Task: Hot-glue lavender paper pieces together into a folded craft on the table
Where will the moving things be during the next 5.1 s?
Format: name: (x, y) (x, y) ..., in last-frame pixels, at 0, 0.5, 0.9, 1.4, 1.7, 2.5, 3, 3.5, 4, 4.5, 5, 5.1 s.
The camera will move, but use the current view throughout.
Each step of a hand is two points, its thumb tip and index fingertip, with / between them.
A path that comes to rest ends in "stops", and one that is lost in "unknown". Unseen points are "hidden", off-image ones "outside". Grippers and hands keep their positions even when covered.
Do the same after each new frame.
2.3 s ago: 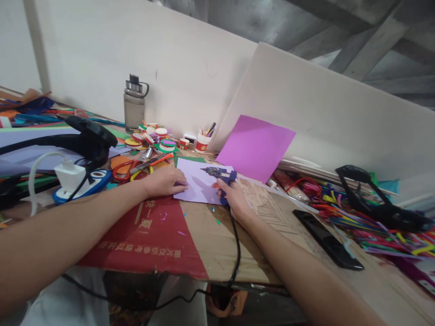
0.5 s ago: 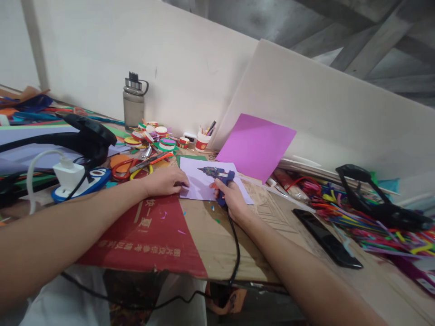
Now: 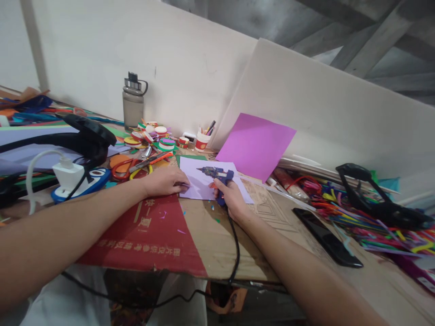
blue hot glue gun: (218, 174) (219, 174) (216, 174) (220, 172) (218, 172) (200, 189) (201, 188) stops
left hand: (186, 189)/(190, 189) (187, 188)/(188, 189) (187, 189)/(189, 190) (187, 183)/(187, 183) (187, 179)/(187, 181) (188, 176)/(183, 182) (188, 176)/(185, 181) (188, 176)/(185, 181) (188, 176)/(184, 181) stops
right hand: (214, 178)/(212, 186) (214, 178)/(212, 185) (213, 179)/(210, 186) (216, 177)/(212, 185) (215, 179)/(213, 187) (198, 196)/(198, 191) (199, 195)/(200, 191) stops

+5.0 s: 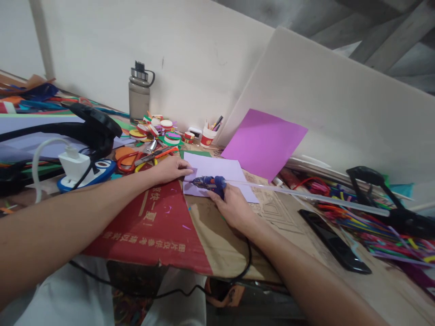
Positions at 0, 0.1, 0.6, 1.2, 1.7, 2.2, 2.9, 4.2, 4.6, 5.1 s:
blue hot glue gun: (211, 184) (209, 184) (212, 183) (214, 183) (214, 183) (206, 182) (206, 182) (214, 181) (230, 169) (228, 171)
left hand: (194, 171)/(187, 177) (194, 172)/(187, 178) (194, 172)/(187, 177) (195, 172)/(185, 178) (194, 172)/(186, 178) (194, 171)/(191, 175) (193, 171)/(191, 174) (194, 172)/(189, 177) (193, 174)/(191, 178) (192, 188)/(193, 187)
right hand: (209, 189)/(210, 186) (207, 189)/(208, 186) (210, 188)/(212, 186) (212, 188)/(213, 188) (212, 189)/(214, 186) (205, 188)/(207, 185) (204, 189)/(205, 185) (213, 187)/(214, 195) (226, 173)/(226, 182) (224, 174)/(222, 183)

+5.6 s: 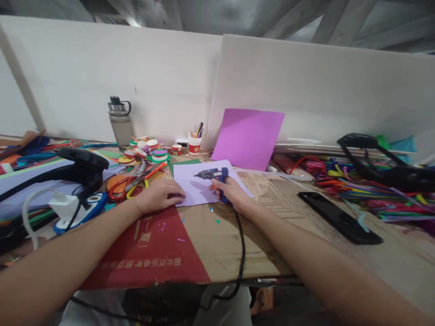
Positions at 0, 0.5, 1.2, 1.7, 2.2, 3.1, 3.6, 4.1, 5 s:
blue hot glue gun: (215, 175) (215, 174) (219, 171) (217, 171) (219, 171) (218, 174) (221, 174) (214, 161) (217, 166)
left hand: (183, 200)/(186, 198) (183, 199)/(186, 199) (184, 197)/(186, 192) (182, 198)/(184, 195) (182, 198)/(186, 196) (182, 197)/(184, 196) (179, 199)/(185, 198) (185, 205)/(191, 208) (187, 199)/(193, 200)
right hand: (212, 180)/(212, 186) (212, 179)/(211, 186) (214, 175)/(214, 181) (213, 176)/(212, 180) (214, 176)/(214, 181) (213, 178)/(214, 183) (216, 176)/(217, 184) (210, 164)/(211, 169) (213, 169)/(210, 176)

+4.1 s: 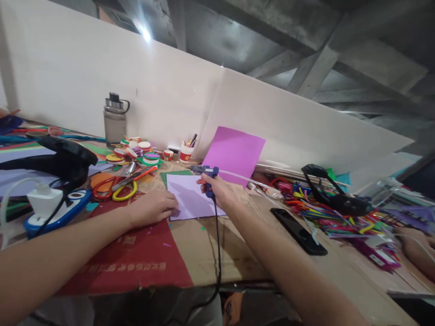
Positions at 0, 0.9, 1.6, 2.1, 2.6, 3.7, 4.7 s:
blue hot glue gun: (207, 172) (208, 177) (210, 186) (201, 191) (198, 198) stops
left hand: (174, 211)/(179, 215) (176, 206)/(182, 207) (181, 198)/(180, 200) stops
right hand: (202, 174)/(202, 179) (204, 179)/(200, 186) (206, 191)/(204, 201) (203, 195)/(204, 204) (198, 203)/(198, 206) (195, 207)/(195, 207) (197, 205)/(199, 208)

